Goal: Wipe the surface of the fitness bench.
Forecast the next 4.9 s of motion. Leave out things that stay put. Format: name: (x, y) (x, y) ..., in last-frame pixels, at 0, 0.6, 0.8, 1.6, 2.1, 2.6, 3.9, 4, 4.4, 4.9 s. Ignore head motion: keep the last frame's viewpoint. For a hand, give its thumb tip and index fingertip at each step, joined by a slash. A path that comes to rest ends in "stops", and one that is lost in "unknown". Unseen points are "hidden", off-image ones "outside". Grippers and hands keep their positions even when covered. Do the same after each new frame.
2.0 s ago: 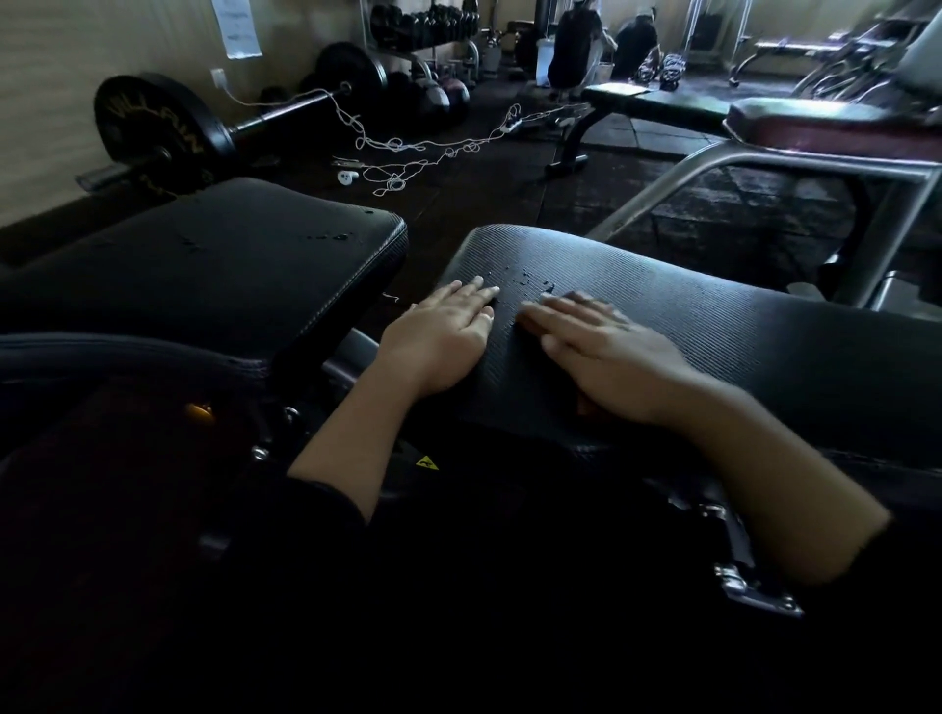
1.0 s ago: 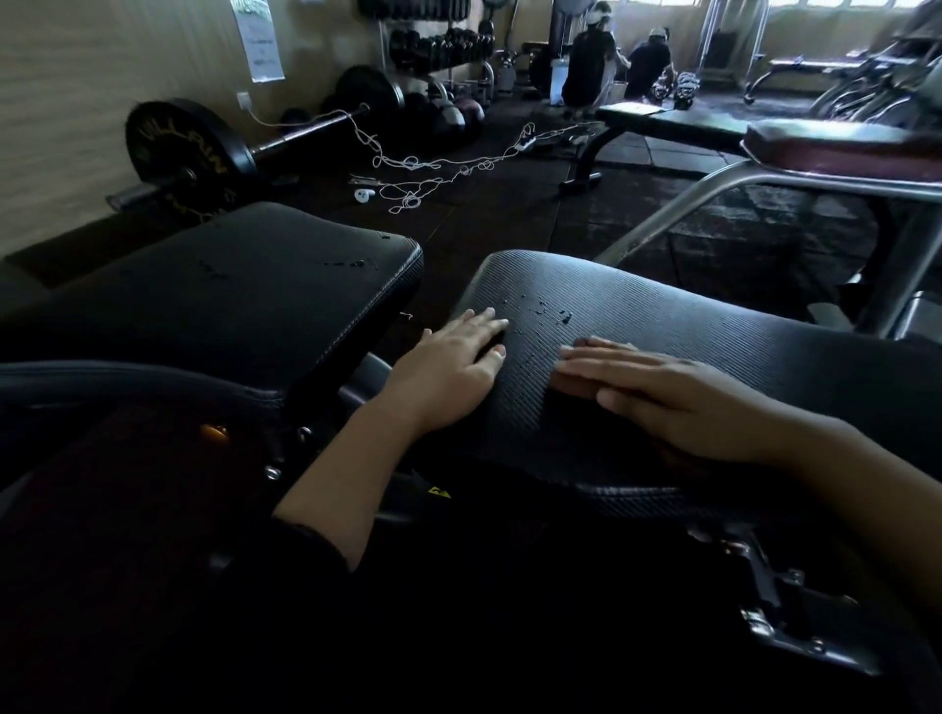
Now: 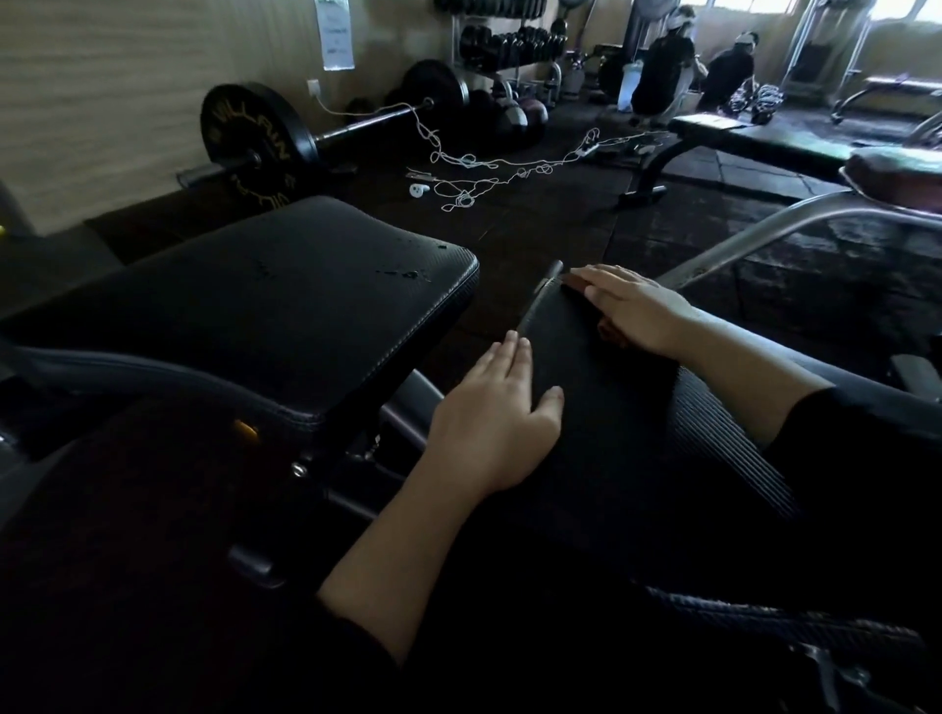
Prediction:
reddish-brown cleaning cloth: (603, 312) (594, 315) (587, 349) (588, 420) (547, 406) (613, 504) (553, 395) (550, 388) (432, 293) (393, 304)
left hand: (558, 381)/(525, 325) (565, 383)/(529, 324) (563, 381)/(527, 325) (449, 335)/(434, 288) (393, 360)/(384, 301) (392, 362)/(383, 301) (393, 361)/(384, 303) (393, 359)/(384, 302) (381, 334)/(380, 303) (340, 263)/(348, 238)
right hand: (588, 287)/(571, 271) (574, 287)/(559, 267) (553, 313)/(534, 288) (551, 380)/(523, 338) (500, 369)/(485, 335) (570, 455)/(531, 405) unknown

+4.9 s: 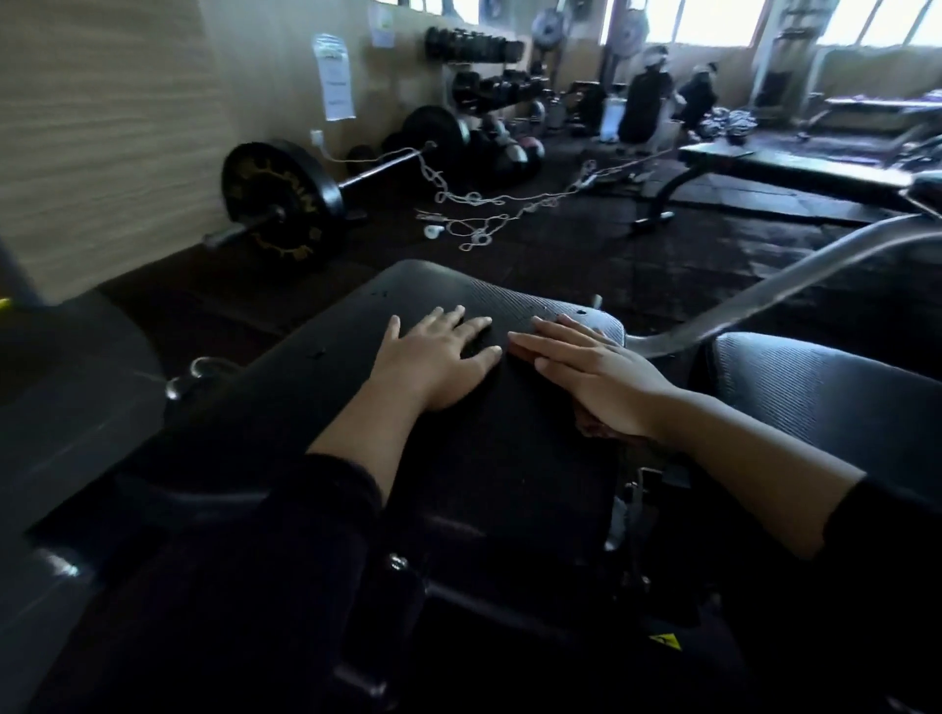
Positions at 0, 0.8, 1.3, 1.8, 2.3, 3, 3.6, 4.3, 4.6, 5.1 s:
reddish-brown cleaning cloth: (574, 390) (552, 377) (588, 323) (557, 310) (567, 378) (542, 390) (550, 413) (484, 433) (477, 414) (468, 387)
left hand: (497, 345)/(487, 312) (487, 339)/(482, 306) (481, 336)/(483, 305) (479, 335)/(480, 305) (482, 339)/(480, 312) (405, 389)/(413, 347) (392, 382)/(411, 347) (386, 378)/(400, 341) (393, 368)/(398, 332) (392, 322)/(396, 294)
right hand: (536, 357)/(509, 328) (520, 357)/(500, 317) (579, 306)/(560, 291) (549, 290)/(539, 277) (553, 361)/(563, 303) (518, 375)/(526, 325) (527, 394)/(510, 346) (459, 408)/(430, 360) unknown

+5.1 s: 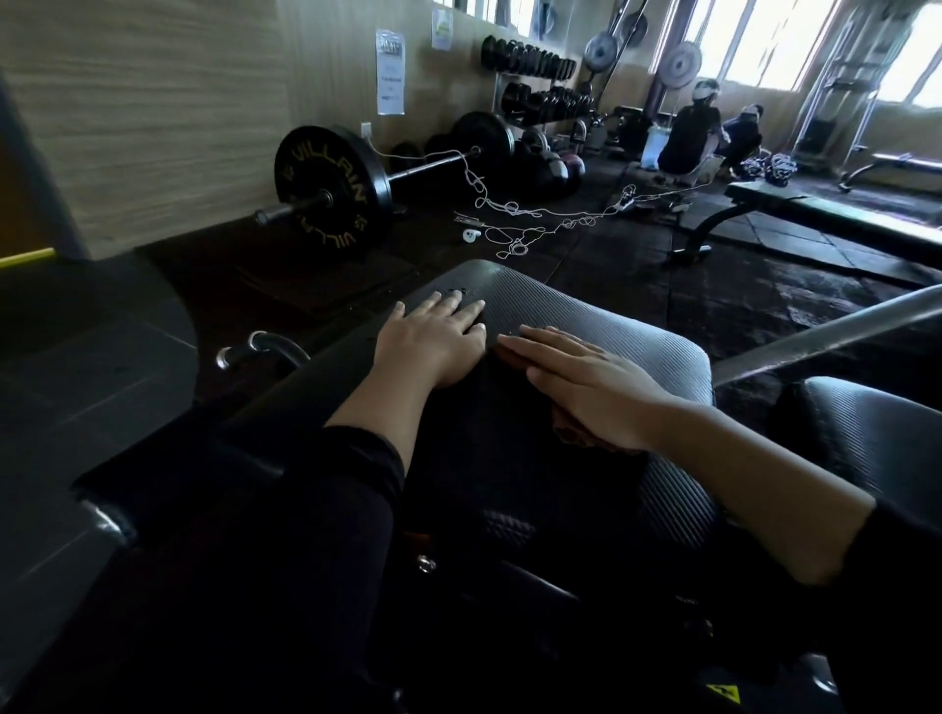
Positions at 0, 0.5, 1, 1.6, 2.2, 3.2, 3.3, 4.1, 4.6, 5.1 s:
reddish-brown cleaning cloth: (559, 397) (574, 317) (570, 309) (567, 310) (537, 393) (407, 497) (468, 506) (457, 406) (500, 383) (495, 345)
left hand: (477, 320)/(478, 292) (475, 320)/(479, 291) (477, 321)/(478, 293) (471, 318)/(477, 291) (476, 322)/(476, 295) (352, 367)/(382, 343) (350, 368)/(381, 345) (348, 355)/(381, 341) (371, 364)/(381, 328) (423, 314)/(415, 289)
right hand: (525, 365)/(496, 328) (563, 299)/(546, 279) (553, 298)/(537, 285) (561, 291)/(550, 279) (535, 364)/(512, 321) (387, 495)/(347, 426) (460, 509)/(400, 453) (435, 393)/(399, 352) (478, 372)/(434, 336) (473, 322)/(455, 286)

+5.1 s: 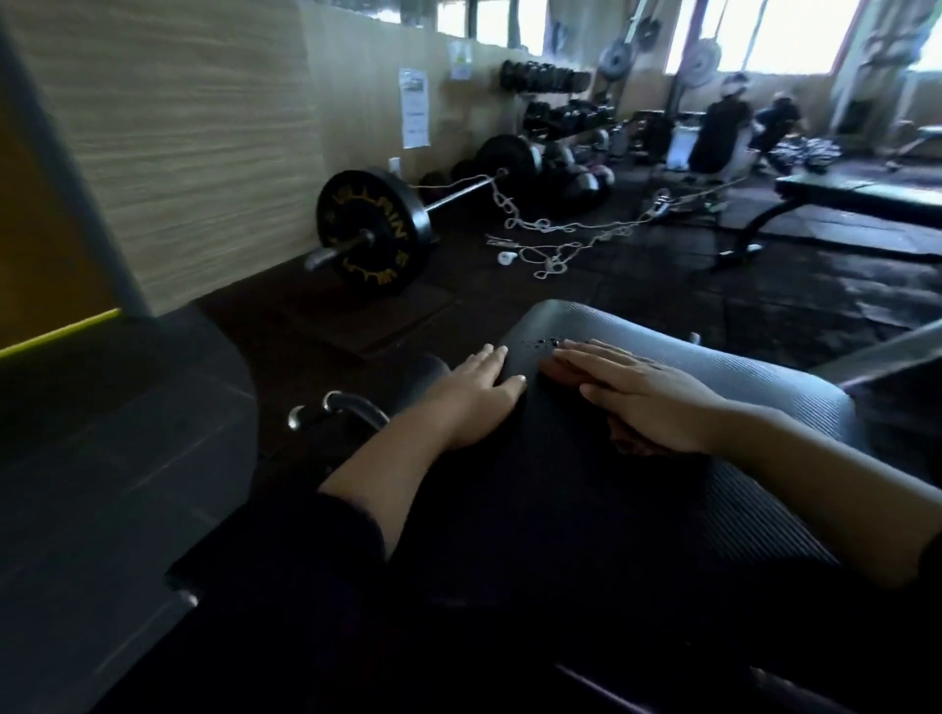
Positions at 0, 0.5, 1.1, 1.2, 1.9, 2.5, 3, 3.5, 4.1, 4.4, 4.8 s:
reddish-brown cleaning cloth: (606, 405) (597, 400) (592, 401) (585, 397) (549, 347) (537, 333) (556, 334) (559, 362) (538, 397) (509, 366) (540, 373)
left hand: (521, 374)/(502, 343) (518, 375)/(503, 341) (509, 374)/(497, 344) (505, 371)/(492, 342) (512, 369)/(496, 341) (519, 363)/(500, 336) (521, 366)/(499, 337) (490, 419)/(478, 375) (487, 418)/(458, 375) (490, 416)/(459, 376) (493, 425)/(444, 383)
right hand: (579, 381)/(553, 341) (571, 375)/(552, 333) (563, 376)/(540, 343) (549, 366)/(528, 337) (523, 324)/(509, 314) (512, 317)/(499, 313) (540, 322)/(527, 302) (520, 340)/(501, 326) (502, 376)/(466, 357) (475, 342)/(465, 343) (509, 346)/(487, 333)

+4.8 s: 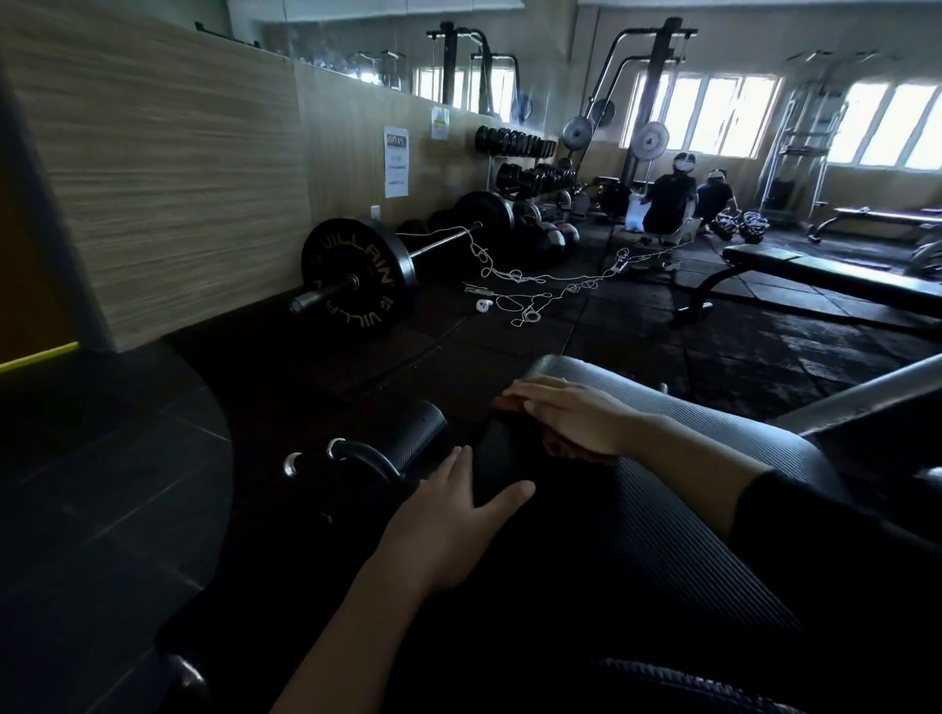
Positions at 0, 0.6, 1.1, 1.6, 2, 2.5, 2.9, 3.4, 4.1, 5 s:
reddish-brown cleaning cloth: (555, 427) (544, 452) (540, 473) (533, 481) (523, 471) (505, 587) (505, 498) (544, 519) (481, 623) (666, 630)
left hand: (528, 479)/(467, 436) (496, 440)/(450, 411) (537, 435)/(511, 429) (577, 471)/(508, 416) (556, 454)/(523, 409) (561, 591)/(537, 502) (520, 468)/(498, 429) (568, 494)/(548, 444) (473, 542)/(469, 493) (573, 524)/(574, 469)
right hand: (527, 401)/(503, 387) (518, 418)/(492, 404) (561, 422)/(540, 399) (562, 438)/(541, 421) (563, 443)/(547, 419) (564, 440)/(547, 418) (565, 441)/(549, 418) (567, 443)/(549, 418) (498, 558)/(488, 510) (647, 577)/(625, 527)

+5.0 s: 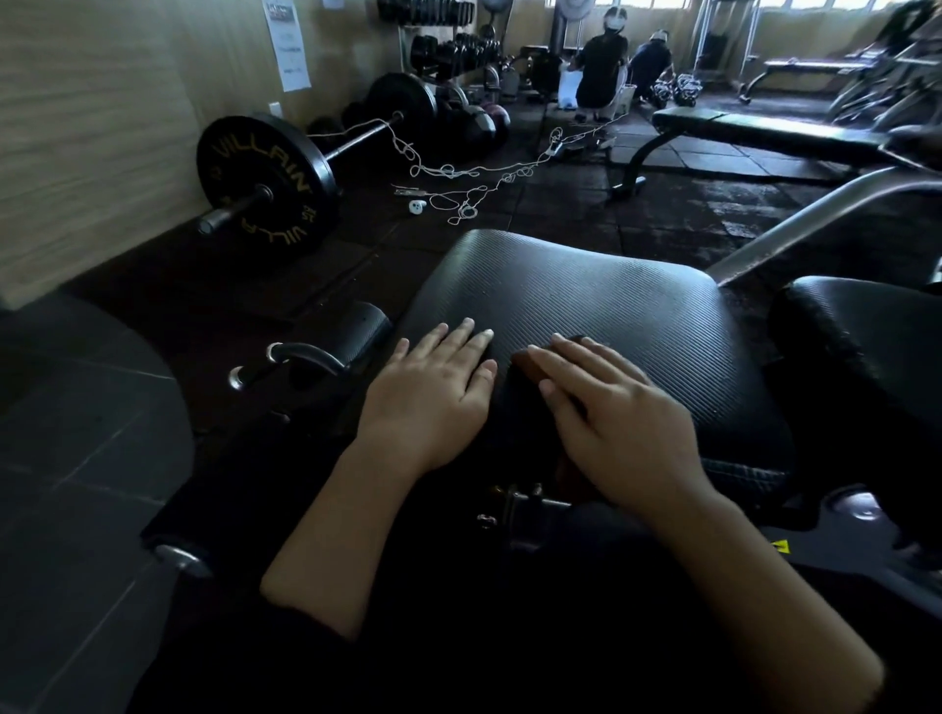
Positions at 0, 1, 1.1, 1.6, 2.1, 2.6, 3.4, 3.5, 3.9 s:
reddish-brown cleaning cloth: (567, 420) (633, 427) (693, 424) (715, 401) (685, 380) (619, 402) (560, 430) (576, 431) (665, 330)
left hand: (489, 357)/(489, 316) (504, 356)/(495, 317) (560, 355)/(550, 311) (667, 386)/(661, 341) (661, 381)/(640, 334) (469, 336)/(469, 308) (440, 352)/(444, 321) (443, 352)/(450, 319) (518, 359)/(519, 320)
right hand: (549, 382)/(532, 351) (627, 390)/(613, 362) (695, 392)/(688, 358) (711, 373)/(688, 338) (683, 358)/(663, 321) (616, 363)/(593, 325) (571, 450)/(534, 409) (581, 426)/(543, 387) (669, 288)/(666, 253)

